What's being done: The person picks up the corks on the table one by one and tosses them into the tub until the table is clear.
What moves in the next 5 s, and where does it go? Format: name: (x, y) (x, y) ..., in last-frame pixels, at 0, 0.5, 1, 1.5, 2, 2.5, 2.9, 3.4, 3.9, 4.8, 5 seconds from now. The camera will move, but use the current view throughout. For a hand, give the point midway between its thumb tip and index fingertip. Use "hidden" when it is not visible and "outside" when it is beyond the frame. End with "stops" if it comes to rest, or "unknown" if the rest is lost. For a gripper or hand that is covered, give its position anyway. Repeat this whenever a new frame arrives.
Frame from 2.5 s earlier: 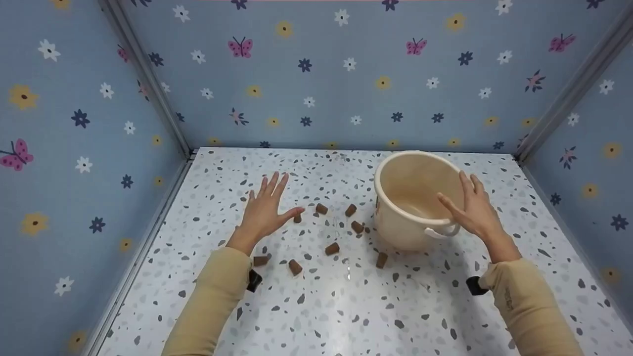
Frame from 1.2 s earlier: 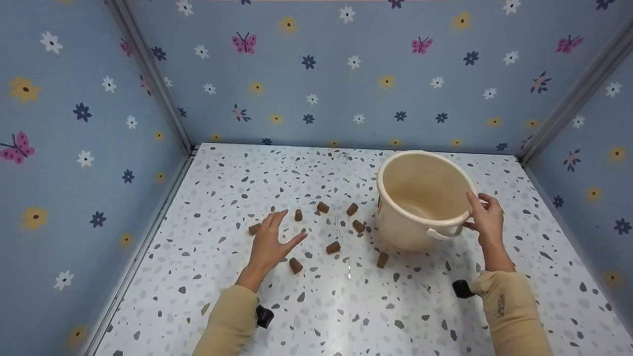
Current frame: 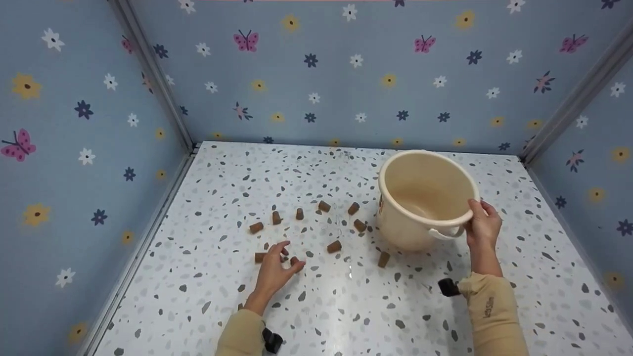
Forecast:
brown cork: (296, 263) (296, 263) (297, 263) (297, 262) (303, 252) (312, 240) (334, 221) (362, 201) (389, 191) (423, 213) (430, 217)
left hand: (290, 247) (292, 255) (290, 260) (292, 258) (297, 248) (307, 235) (329, 216) (357, 196) (384, 187) (398, 182) (394, 179)

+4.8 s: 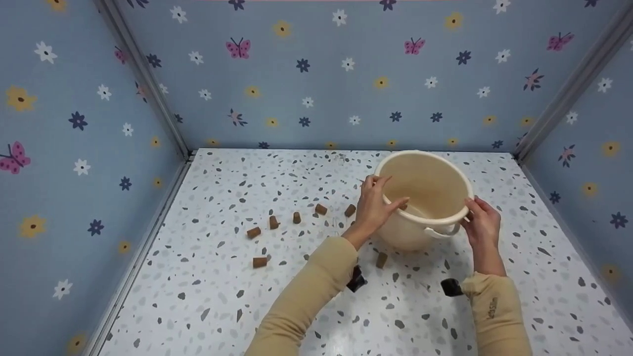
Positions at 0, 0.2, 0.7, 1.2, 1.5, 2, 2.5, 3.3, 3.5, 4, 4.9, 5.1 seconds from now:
left hand: (392, 182) (388, 179) (375, 178) (344, 185) (322, 190) (291, 201) (272, 216) (258, 242) (256, 248) (254, 258) stops

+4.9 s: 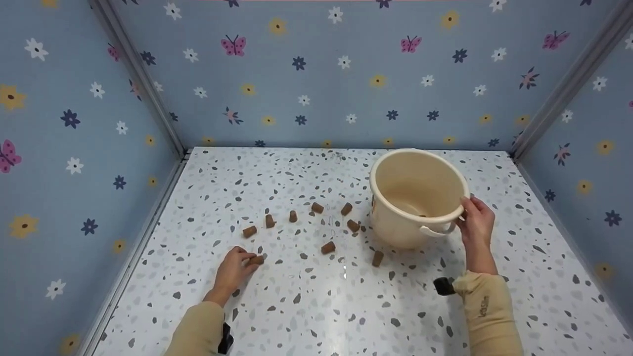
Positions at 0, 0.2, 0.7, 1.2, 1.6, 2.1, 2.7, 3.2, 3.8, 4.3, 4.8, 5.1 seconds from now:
brown cork: (256, 260) (257, 258) (267, 252) (282, 245) (294, 238) (310, 224) (331, 205) (351, 186) (378, 181) (397, 185) hidden hidden
left hand: (250, 257) (252, 255) (261, 249) (276, 242) (288, 235) (304, 221) (326, 201) (346, 185) (371, 179) (390, 183) stops

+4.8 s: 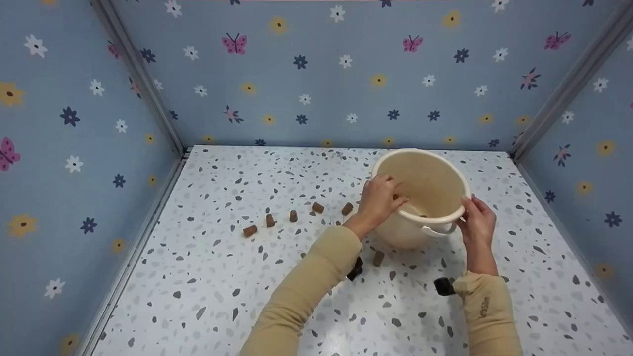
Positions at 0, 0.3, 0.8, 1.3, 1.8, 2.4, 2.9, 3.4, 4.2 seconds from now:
left hand: (398, 187) (397, 183) (383, 183) (355, 180) (326, 186) (293, 200) (269, 206) (252, 217) (242, 226)

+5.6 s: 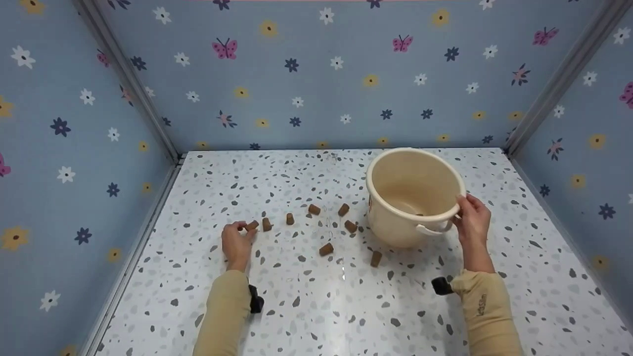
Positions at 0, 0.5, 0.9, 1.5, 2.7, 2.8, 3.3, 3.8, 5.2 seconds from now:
brown cork: (252, 225) (268, 212) (284, 205) (320, 192) (390, 186) (392, 187) hidden hidden hidden
left hand: (245, 223) (261, 211) (278, 203) (313, 190) (381, 184) (383, 185) (387, 182) (380, 181) (367, 229)

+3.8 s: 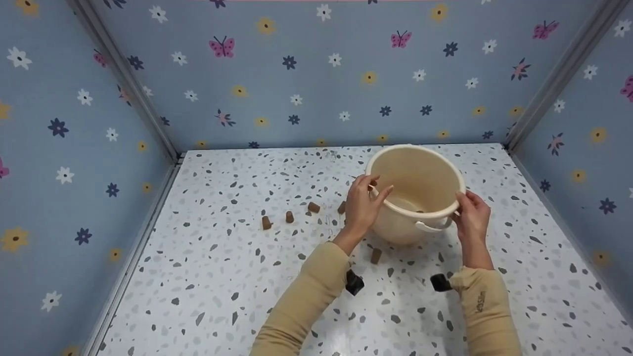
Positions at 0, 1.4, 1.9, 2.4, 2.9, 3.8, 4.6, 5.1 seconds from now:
brown cork: (375, 256) (375, 256) (375, 256) (375, 255) (376, 255) (375, 246) (387, 232) (397, 215)
left hand: (379, 178) (366, 226) (369, 242) (369, 250) (371, 251) (370, 243) (382, 229) (393, 214)

